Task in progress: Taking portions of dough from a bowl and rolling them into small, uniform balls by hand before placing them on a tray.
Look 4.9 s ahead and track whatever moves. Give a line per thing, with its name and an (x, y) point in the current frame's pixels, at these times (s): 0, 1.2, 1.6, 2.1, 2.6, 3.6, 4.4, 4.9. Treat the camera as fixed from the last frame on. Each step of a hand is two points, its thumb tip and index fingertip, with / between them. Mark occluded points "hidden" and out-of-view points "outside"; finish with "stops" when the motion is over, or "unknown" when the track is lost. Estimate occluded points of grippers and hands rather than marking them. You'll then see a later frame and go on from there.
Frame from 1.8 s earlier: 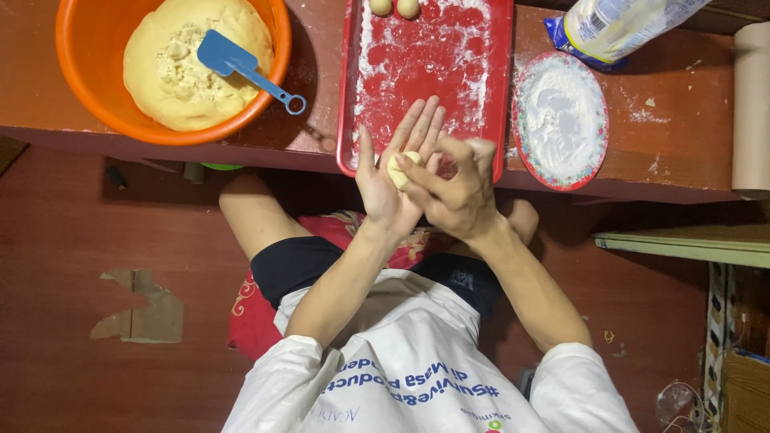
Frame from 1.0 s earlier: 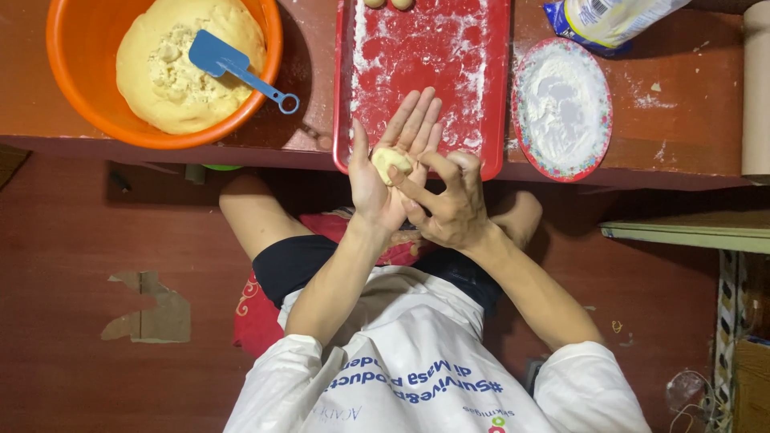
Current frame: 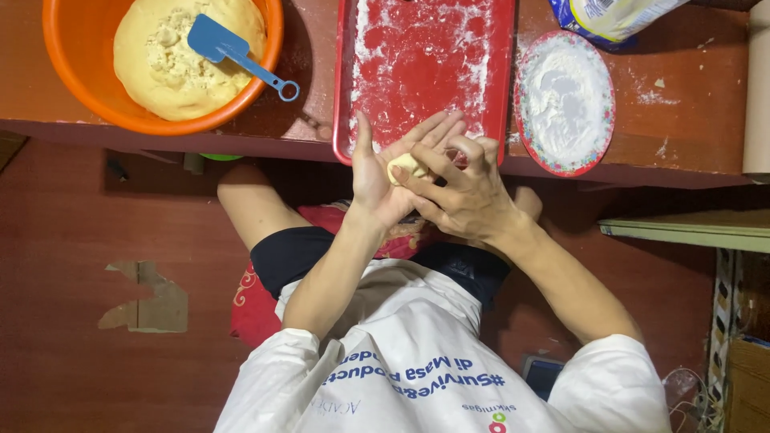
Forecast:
small yellow dough ball: (408, 170) (435, 119) (433, 113) (384, 114) (419, 143) (412, 149) hidden hidden
left hand: (350, 117)/(441, 114) (431, 132)/(428, 108) (428, 127)/(411, 92) (349, 80)/(387, 89) (398, 97)/(405, 55) (397, 113)/(436, 103) (341, 98)/(412, 62) (332, 122)/(399, 93)
right hand: (410, 198)/(393, 171) (428, 135)/(445, 96) (430, 124)/(433, 109) (431, 124)/(424, 115) (435, 72)/(428, 19) (428, 114)/(423, 39) (398, 129)/(393, 44) (341, 170)/(356, 68)

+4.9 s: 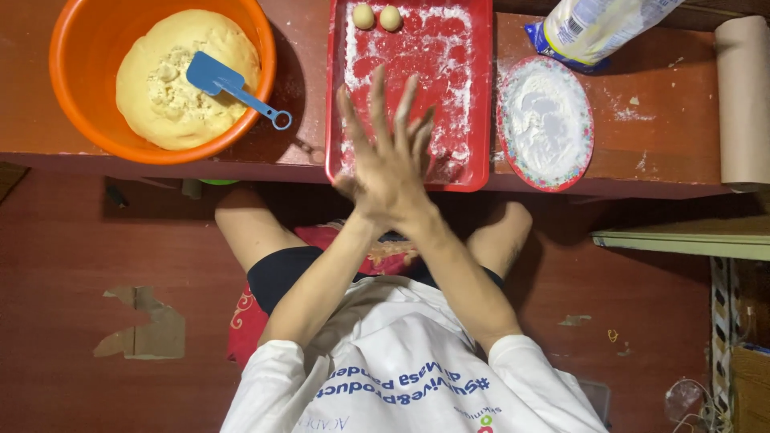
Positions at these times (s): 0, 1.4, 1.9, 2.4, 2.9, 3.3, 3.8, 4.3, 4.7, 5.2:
small yellow dough ball: hidden hidden hidden (390, 189) (400, 188) hidden hidden hidden (378, 203) (382, 195)
left hand: (320, 144)/(383, 115) (357, 159)/(374, 137) (347, 223)/(347, 128) (331, 160)/(394, 116) (348, 156)/(409, 122) (338, 142)/(413, 129) (310, 186)/(342, 136) (336, 164)/(382, 134) (311, 156)/(395, 132) (338, 160)/(398, 146)
right hand: (329, 188)/(340, 93) (316, 178)/(336, 119) (344, 210)/(332, 124) (409, 158)/(402, 71) (429, 165)/(410, 75) (347, 199)/(343, 115) (331, 256)/(303, 186) (341, 221)/(333, 136) (352, 221)/(345, 131) (331, 256)/(307, 165)

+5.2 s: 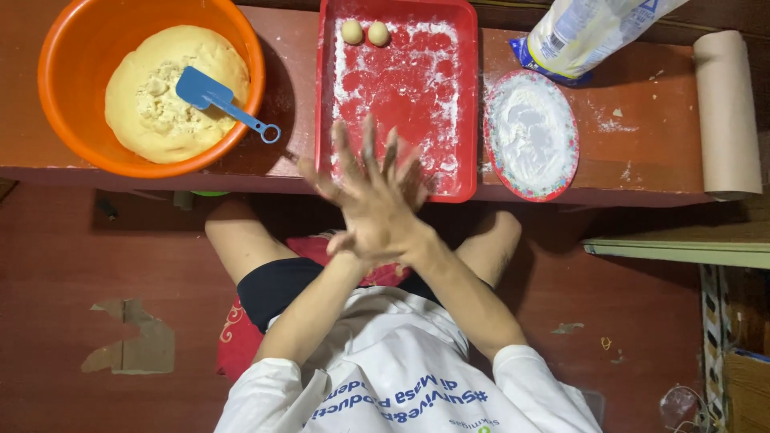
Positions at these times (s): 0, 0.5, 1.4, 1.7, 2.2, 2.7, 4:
small yellow dough ball: (377, 198) (382, 190) (356, 181) (365, 184) (370, 183) hidden hidden
left hand: (333, 163)/(393, 149) (356, 155)/(391, 131) (303, 136)/(356, 98) (297, 149)/(366, 100) (301, 144)/(367, 96) (335, 148)/(396, 116) (359, 160)/(415, 143)
right hand: (326, 259)/(301, 168) (393, 158)/(379, 83) (362, 208)/(357, 184) (361, 203)/(364, 175) (370, 196)/(373, 165) (353, 178)/(343, 109) (319, 262)/(296, 180)

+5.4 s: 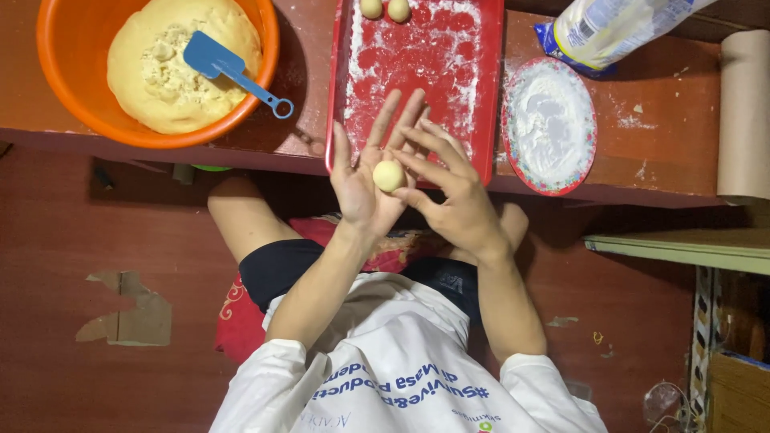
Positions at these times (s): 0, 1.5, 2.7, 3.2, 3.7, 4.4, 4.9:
small yellow dough ball: (389, 176) (420, 186) (419, 181) (422, 180) (421, 179) (416, 176) (412, 173)
left hand: (328, 127)/(392, 92) (398, 176)/(424, 176) (404, 172)/(419, 168) (405, 180)/(417, 169) (421, 187)/(418, 162) (412, 179)/(414, 162) (401, 169)/(407, 160)
right hand: (389, 196)/(392, 155) (398, 209)/(411, 164) (395, 197)/(410, 160) (406, 195)/(424, 159) (404, 190)/(425, 156) (405, 186)/(415, 154) (399, 188)/(415, 146)

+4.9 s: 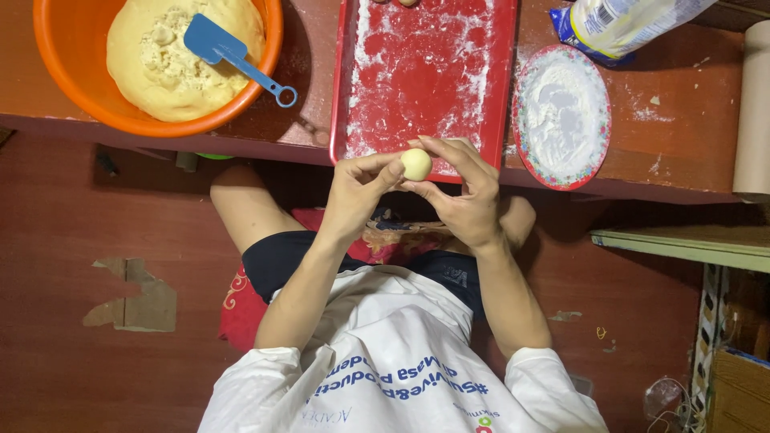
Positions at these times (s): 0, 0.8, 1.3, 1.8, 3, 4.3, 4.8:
small yellow dough ball: (415, 165) outside outside outside outside stops
left hand: (403, 160)/(410, 150) (405, 150)/(393, 133) (401, 149)/(393, 137) (402, 149)/(394, 137) (404, 148)/(396, 138) (172, 40)/(134, 5) (230, 114)/(143, 33)
right hand: (401, 180)/(418, 137) (440, 21)/outside (428, 20)/outside (430, 20)/outside (452, 20)/outside (310, 74)/(297, 48) (254, 67)/(205, 12)

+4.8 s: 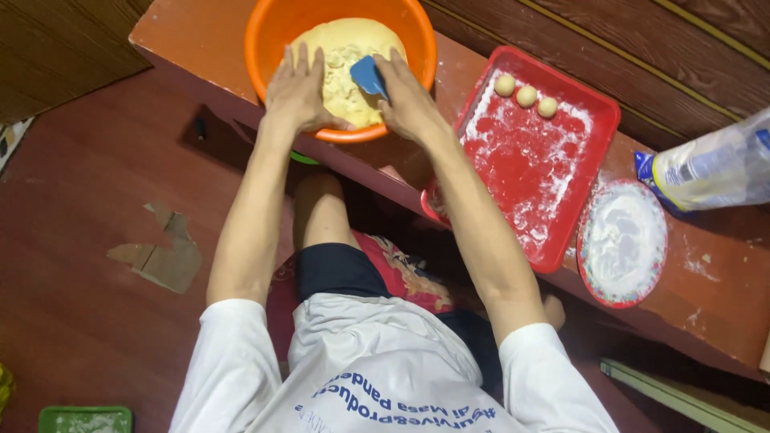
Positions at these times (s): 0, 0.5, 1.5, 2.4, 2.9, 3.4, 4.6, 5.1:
blue plastic spatula: (378, 87) (402, 74) (397, 58) (406, 47) (397, 93) (377, 80) (354, 97) (407, 84)
small piece of yellow dough: hidden hidden hidden hidden hidden hidden (349, 52) (333, 39)
left hand: (348, 132)/(318, 50) (359, 124)/(327, 49) (354, 99)/(353, 71) (348, 86)/(354, 67) (347, 75)/(352, 63) (345, 70)/(351, 59) (346, 58)/(353, 48) (341, 56)/(335, 5)
right hand: (391, 107)/(378, 56) (400, 91)/(402, 30) (402, 68)/(403, 53) (408, 56)/(403, 67) (404, 102)/(414, 69) (380, 84)/(371, 64) (353, 97)/(339, 85) (411, 90)/(419, 62)

